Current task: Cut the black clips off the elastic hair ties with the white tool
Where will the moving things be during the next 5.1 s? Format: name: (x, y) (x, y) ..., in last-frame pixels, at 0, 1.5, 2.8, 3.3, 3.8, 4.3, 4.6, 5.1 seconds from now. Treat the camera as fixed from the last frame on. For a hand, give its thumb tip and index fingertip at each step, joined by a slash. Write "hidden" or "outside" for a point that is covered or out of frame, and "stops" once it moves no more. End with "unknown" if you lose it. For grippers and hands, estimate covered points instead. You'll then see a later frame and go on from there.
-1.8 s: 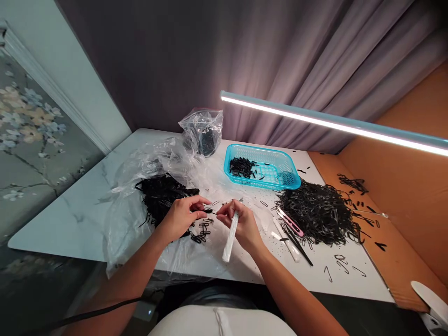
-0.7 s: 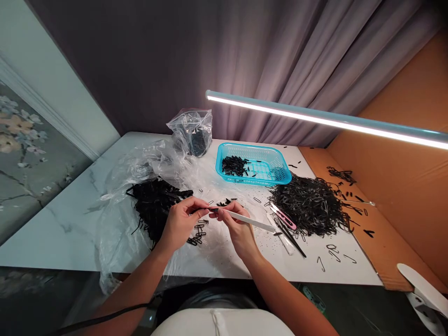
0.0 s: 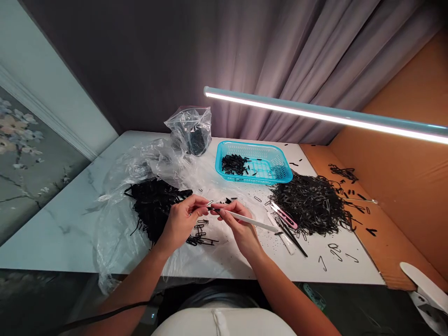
white pen-shaped cutting tool: (249, 220) (248, 218) (248, 216) (242, 230) (243, 225) (228, 231) (232, 227) (234, 222)
short black elastic strand with clips: (212, 207) (212, 209) (203, 204) (203, 216) (200, 226) (201, 238) hidden hidden
left hand: (209, 209)/(209, 205) (210, 208)/(209, 208) (181, 193)/(180, 194) (198, 208)/(197, 204) (196, 216)/(196, 209) (180, 210)/(192, 211) (185, 212)/(189, 218) (188, 197)/(189, 198)
right hand: (222, 211)/(223, 215) (223, 209)/(226, 215) (225, 205)/(229, 212) (211, 219)/(214, 224) (216, 228)/(224, 233) (203, 229)/(209, 233) (208, 220)/(212, 225) (208, 219)/(211, 225)

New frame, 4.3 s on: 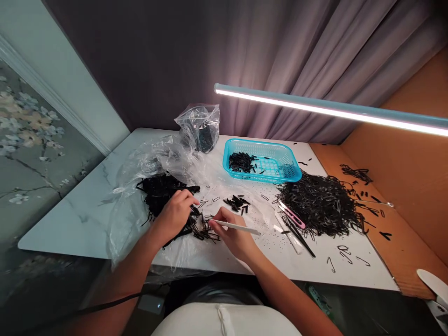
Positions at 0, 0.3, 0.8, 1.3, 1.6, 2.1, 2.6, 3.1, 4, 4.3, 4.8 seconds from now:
white pen-shaped cutting tool: (234, 226) (239, 222) (242, 217) (242, 218) (282, 224) (267, 233) (268, 221) (267, 224) (271, 224) (270, 228) (271, 231)
long black elastic strand with clips: hidden (194, 216) (199, 209) (122, 123) (228, 232) (228, 223) (225, 215) (225, 218) stops
left hand: (188, 204)/(199, 206) (193, 206)/(196, 213) (196, 192)/(198, 192) (116, 84)/(114, 68) (229, 216)/(226, 215) (229, 221)/(226, 216) (227, 216)/(226, 213) (230, 220)/(225, 217) (228, 222)/(224, 208) stops
right hand: (210, 223)/(216, 227) (216, 214)/(219, 220) (216, 212)/(219, 219) (218, 215)/(221, 222) (250, 213)/(248, 215) (239, 225)/(239, 229) (243, 214)/(243, 219) (241, 216)/(243, 221) (245, 215)/(247, 221) (240, 220)/(245, 227) (238, 220)/(243, 228)

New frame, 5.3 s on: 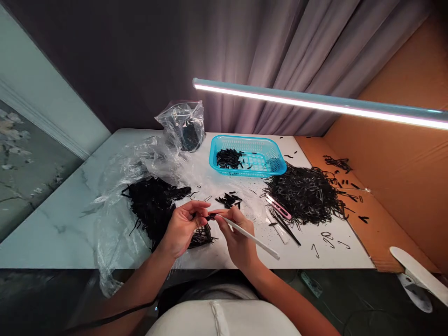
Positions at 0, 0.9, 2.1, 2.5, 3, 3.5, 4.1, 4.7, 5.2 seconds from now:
white pen-shaped cutting tool: (249, 236) (246, 223) (261, 215) (253, 222) (248, 226) (250, 228) (254, 242) (248, 219) (250, 222)
left hand: (210, 218)/(209, 206) (205, 214)/(206, 214) (213, 220)/(214, 223) (208, 221)/(207, 226) (209, 223)/(208, 222) (212, 221)/(209, 230) (210, 222)/(208, 226) (204, 211)/(202, 218) (207, 213)/(205, 217)
right hand: (217, 217)/(217, 221) (217, 214)/(222, 221) (239, 210)/(243, 215) (228, 218)/(229, 223) (221, 221)/(222, 226) (223, 223)/(224, 225) (220, 225)/(225, 233) (226, 213)/(229, 220) (223, 215)/(224, 219)

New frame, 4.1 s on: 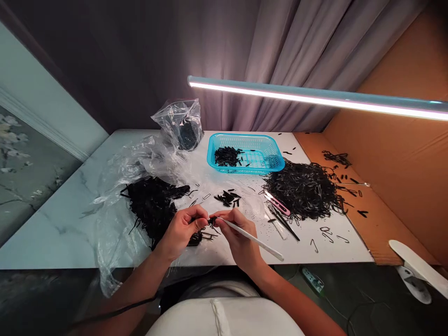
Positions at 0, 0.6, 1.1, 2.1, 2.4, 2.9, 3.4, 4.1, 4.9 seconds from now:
white pen-shaped cutting tool: (252, 238) (246, 215) (247, 218) (246, 229) (241, 234) (242, 221) (238, 220) (236, 210) (251, 225)
long black elastic strand with clips: (211, 222) (207, 215) (209, 214) (209, 215) (208, 214) (206, 218) (203, 224) (206, 230) (202, 237)
left hand: (208, 219)/(206, 223) (202, 208)/(200, 215) (205, 211)/(204, 215) (209, 215)/(205, 217) (207, 214)/(204, 217) (203, 217)/(202, 216) (191, 213)/(193, 220) (197, 219)/(201, 213) (188, 219)/(186, 221)
right hand: (218, 222)/(224, 229) (223, 210)/(227, 217) (221, 212)/(222, 216) (214, 215)/(215, 221) (213, 214)/(212, 218) (213, 214)/(217, 221) (216, 219)/(223, 225) (219, 212)/(218, 217) (227, 234)/(222, 239)

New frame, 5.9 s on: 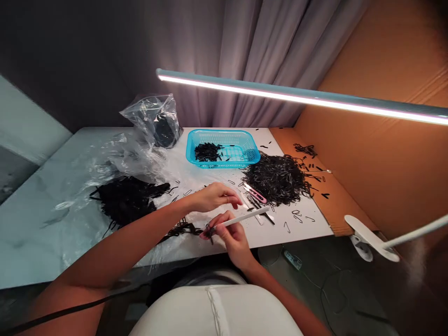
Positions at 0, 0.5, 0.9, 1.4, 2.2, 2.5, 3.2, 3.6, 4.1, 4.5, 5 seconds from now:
white pen-shaped cutting tool: (240, 219) (225, 200) (224, 208) (227, 221) (227, 215) (224, 220) (224, 217) (225, 213) (216, 208) (222, 206) (230, 220)
long black elastic strand with clips: (193, 230) (191, 218) (190, 219) (191, 218) (190, 217) (189, 217) (187, 219) (190, 216) (185, 230) (181, 234) (186, 231)
left hand: (241, 202)/(243, 208) (188, 219)/(190, 222) (191, 222)/(188, 223) (189, 219)/(188, 223) (186, 211)/(183, 213) (188, 216)/(188, 215) (182, 212)/(183, 216) (183, 212)/(187, 213) (170, 229)/(173, 234) (162, 209)/(164, 213) (174, 208)/(177, 214)
right hand: (218, 225)/(215, 229) (212, 204)/(211, 209) (199, 216)/(199, 218) (199, 215)/(203, 219) (197, 212)/(201, 218) (193, 214)/(198, 220) (196, 215)/(202, 220) (200, 211)/(205, 216) (194, 217)/(194, 224) (202, 211)/(199, 217) (205, 221)/(207, 226)

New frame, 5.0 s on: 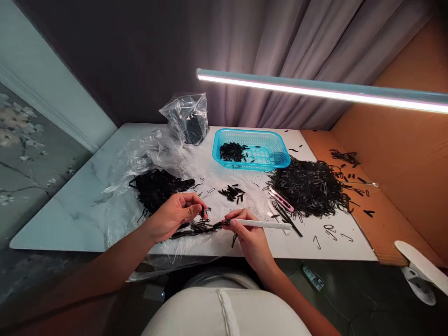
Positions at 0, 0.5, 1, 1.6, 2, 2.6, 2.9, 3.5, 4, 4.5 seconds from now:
white pen-shaped cutting tool: (259, 224) (261, 242) (267, 215) (260, 218) (257, 218) (254, 230) (251, 215) (250, 208) (242, 226) (248, 214)
long black elastic strand with clips: (213, 228) (217, 227) (226, 215) (221, 213) (220, 213) (216, 215) (214, 213) (214, 211) (207, 216) (210, 222)
left hand: (204, 204)/(206, 210) (251, 211)/(250, 211) (223, 222)/(224, 223) (219, 218)/(215, 223) (219, 217)/(214, 219) (215, 217)/(211, 221) (213, 213)/(208, 214) (207, 211)/(205, 215) (204, 207)/(201, 211) (194, 212)/(195, 203)
right hand: (233, 221)/(234, 226) (233, 235)/(236, 242) (244, 210)/(246, 216) (231, 213)/(233, 217) (228, 214)/(231, 219) (222, 215)/(223, 220) (225, 211)/(227, 216) (230, 203)/(233, 209) (211, 220)/(208, 216) (217, 214)/(217, 218)

